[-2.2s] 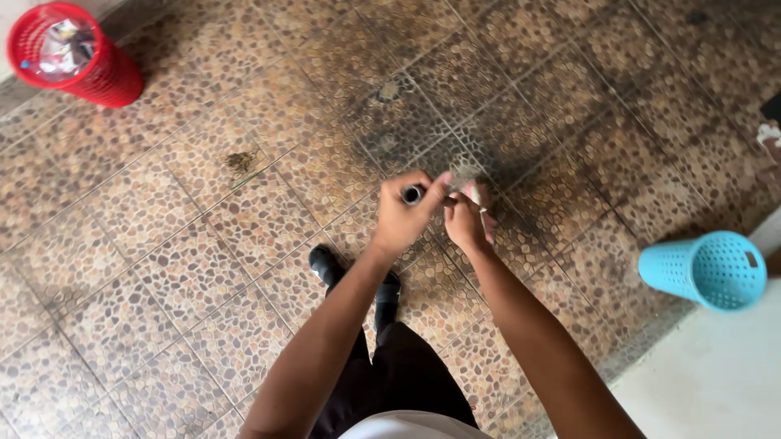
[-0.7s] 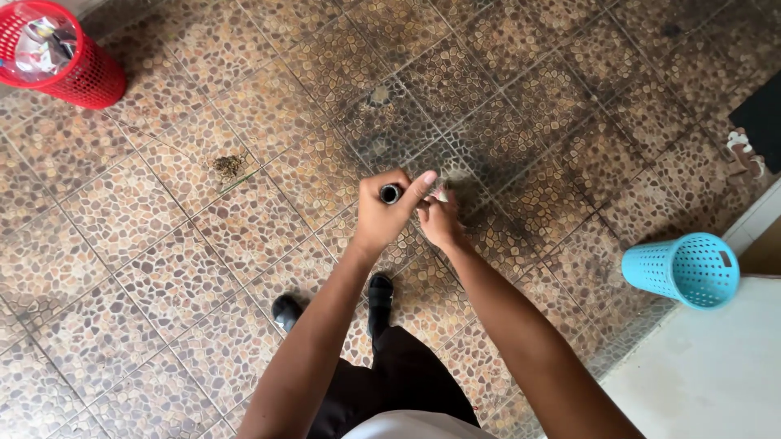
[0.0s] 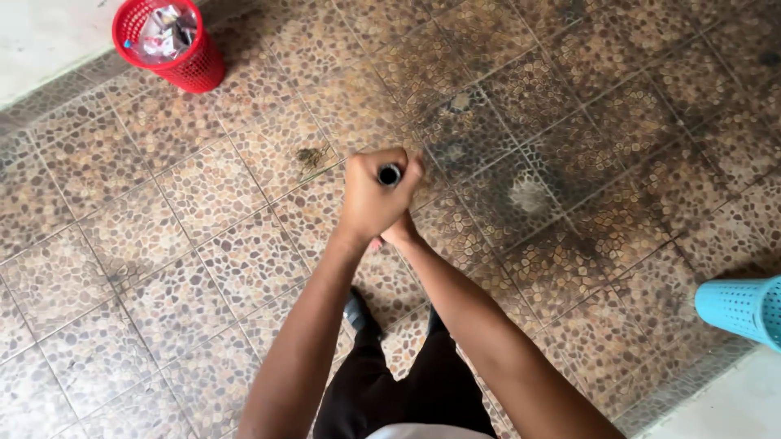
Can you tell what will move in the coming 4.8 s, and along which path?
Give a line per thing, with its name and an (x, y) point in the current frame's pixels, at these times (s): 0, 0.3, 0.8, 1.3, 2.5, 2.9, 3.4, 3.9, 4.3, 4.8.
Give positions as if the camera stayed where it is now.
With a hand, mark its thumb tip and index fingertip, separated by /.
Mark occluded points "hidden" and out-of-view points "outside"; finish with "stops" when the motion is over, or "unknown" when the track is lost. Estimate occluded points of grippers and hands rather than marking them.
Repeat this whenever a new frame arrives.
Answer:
long-handled broom with pink bristles: (388, 207) (372, 204) (410, 226) (344, 220) (474, 269) (438, 262) (494, 276) (471, 268) (422, 261) (442, 308)
left hand: (422, 157)/(404, 182) (370, 158)/(360, 183) (390, 194)/(378, 215) (356, 168)/(353, 191) (485, 262)/(468, 279) (479, 232)/(458, 252) (515, 254)/(495, 271) (481, 254)/(470, 271) (474, 258)/(470, 269) (454, 306)/(435, 327)
right hand: (367, 197)/(370, 194) (377, 198)/(375, 201) (417, 232)/(421, 227) (337, 197)/(342, 191) (462, 262)/(465, 262) (428, 245)/(430, 253) (487, 266)/(487, 270) (472, 256)/(465, 260) (400, 245)/(406, 233) (441, 290)/(443, 296)

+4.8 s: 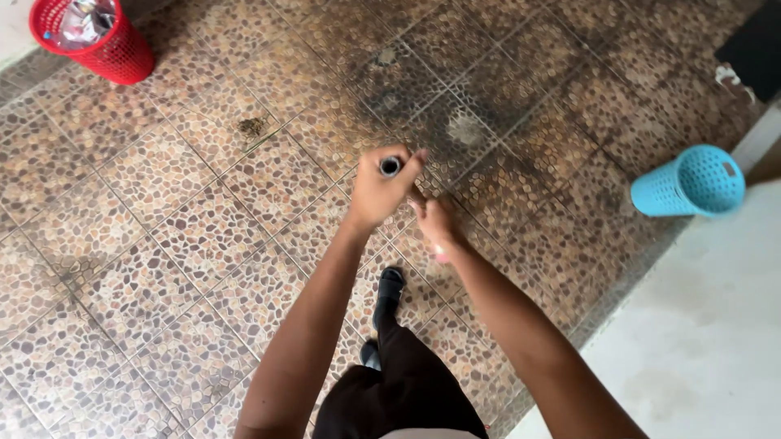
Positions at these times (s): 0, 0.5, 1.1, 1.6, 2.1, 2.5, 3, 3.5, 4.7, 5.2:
long-handled broom with pink bristles: (419, 200) (445, 257) (360, 297) (454, 297) (483, 313) (462, 326) (513, 317) (516, 320) (428, 310) (345, 312)
left hand: (423, 155)/(411, 182) (441, 242)/(436, 263) (388, 278)/(379, 304) (458, 295)/(444, 317) (501, 311)/(497, 332) (501, 308)/(500, 327) (547, 328)/(536, 347) (557, 325)/(546, 343) (431, 310)/(421, 335) (375, 311)/(362, 337)
right hand: (417, 204)/(420, 212) (439, 256)/(443, 253) (329, 286)/(336, 279) (447, 285)/(450, 284) (467, 302)/(467, 302) (430, 297)/(431, 290) (497, 301)/(495, 300) (491, 299)/(490, 291) (420, 297)/(421, 291) (327, 287)/(320, 284)

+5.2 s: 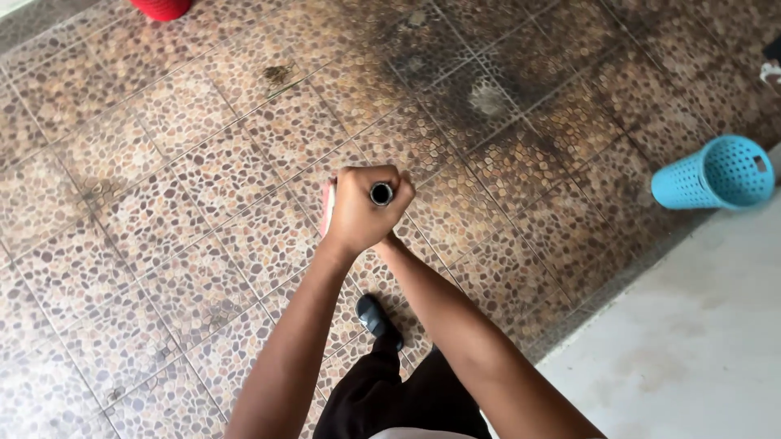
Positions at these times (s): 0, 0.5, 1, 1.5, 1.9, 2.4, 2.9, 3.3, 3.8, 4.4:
long-handled broom with pink bristles: (369, 205) (380, 182) (376, 173) (302, 181) (275, 185) (289, 195) (187, 226) (163, 221) (285, 112) (291, 74)
left hand: (404, 178)/(389, 201) (366, 156)/(360, 183) (364, 150)/(361, 174) (316, 125)/(313, 146) (233, 149)/(245, 173) (228, 175)/(237, 206) (133, 192)/(134, 217) (66, 188)/(91, 219) (231, 91)/(243, 111) (269, 33)/(279, 49)
right hand: (349, 196)/(342, 195) (386, 186)/(384, 170) (381, 184)/(377, 171) (287, 184)/(285, 191) (295, 191)/(303, 203) (308, 200)/(311, 196) (194, 238)/(196, 223) (199, 220)/(198, 220) (306, 120)/(305, 118) (284, 91)/(288, 89)

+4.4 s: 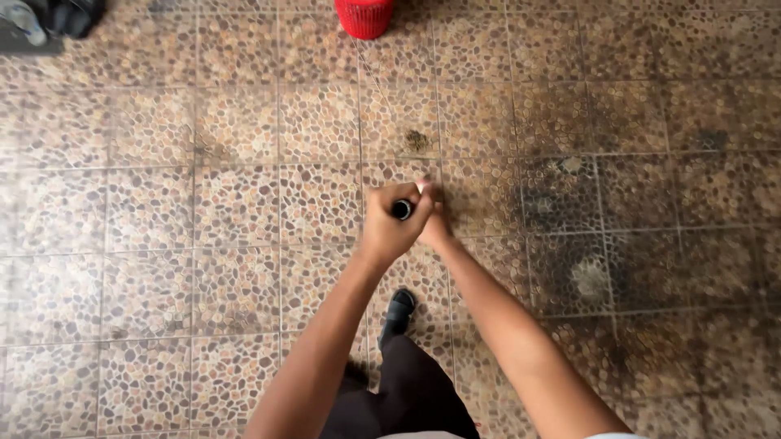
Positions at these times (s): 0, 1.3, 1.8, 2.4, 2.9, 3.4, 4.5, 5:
long-handled broom with pink bristles: (419, 207) (410, 192) (396, 197) (404, 178) (421, 132) (448, 79) (431, 38) (409, 65)
left hand: (424, 194)/(423, 212) (411, 178)/(406, 196) (411, 158)/(403, 183) (399, 137)/(395, 164) (409, 103)/(409, 123) (465, 38)/(457, 61) outside (414, 6)/(416, 27)
right hand: (402, 199)/(406, 198) (396, 198)/(397, 196) (380, 202)/(382, 192) (400, 179)/(399, 184) (421, 143)/(420, 147) (426, 96)/(433, 99) (415, 68)/(411, 68) (382, 77)/(387, 83)

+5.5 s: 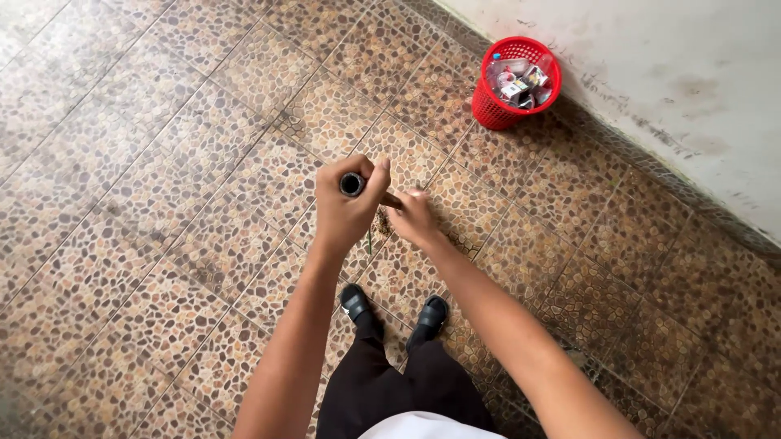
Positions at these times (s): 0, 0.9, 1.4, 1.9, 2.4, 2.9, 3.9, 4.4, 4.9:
long-handled broom with pink bristles: (390, 201) (343, 201) (408, 186) (505, 174) (529, 158) (467, 141) (500, 149) (489, 146) (507, 165)
left hand: (385, 162)/(378, 188) (351, 157)/(338, 179) (403, 151)/(391, 170) (521, 155)/(506, 168) (564, 131)/(556, 150) (540, 89)/(524, 114) (537, 98)/(530, 120) (524, 83)/(508, 114) (519, 131)/(509, 158)
right hand: (391, 202)/(393, 206) (328, 199)/(333, 203) (407, 194)/(406, 186) (494, 181)/(493, 173) (508, 151)/(506, 155) (427, 152)/(422, 151) (462, 158)/(467, 153) (452, 148)/(455, 158) (495, 174)/(492, 173)

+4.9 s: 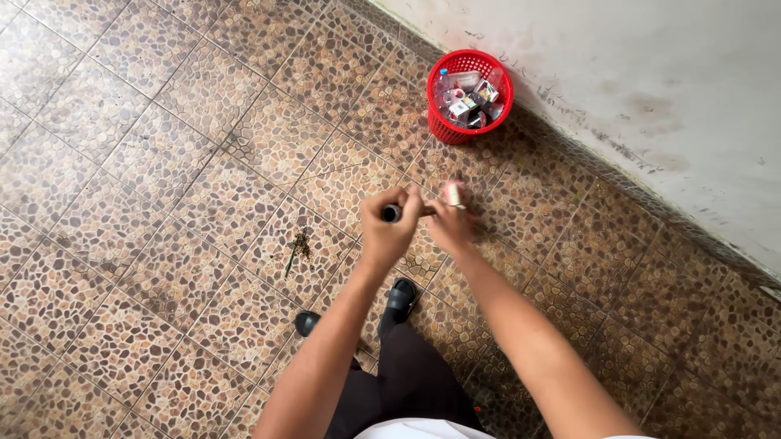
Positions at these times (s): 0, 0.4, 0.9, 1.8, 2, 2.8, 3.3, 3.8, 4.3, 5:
long-handled broom with pink bristles: (427, 211) (362, 211) (374, 205) (260, 226) (266, 232) (179, 262) (282, 266) (281, 312) (307, 313) (223, 333)
left hand: (416, 191)/(407, 219) (397, 181)/(389, 203) (359, 184)/(353, 214) (212, 199)/(216, 217) (190, 220)/(204, 226) (111, 222)/(131, 251) (214, 255)/(222, 281) (278, 287)/(281, 318) (263, 311)/(266, 339) (176, 342)/(172, 368)
right hand: (428, 211)/(427, 209) (332, 216)/(335, 212) (378, 210)/(374, 202) (281, 227)/(280, 224) (296, 230)/(296, 226) (188, 250)/(199, 242) (310, 259)/(312, 253) (263, 298)/(267, 290) (323, 296)/(324, 294) (236, 317)/(243, 292)

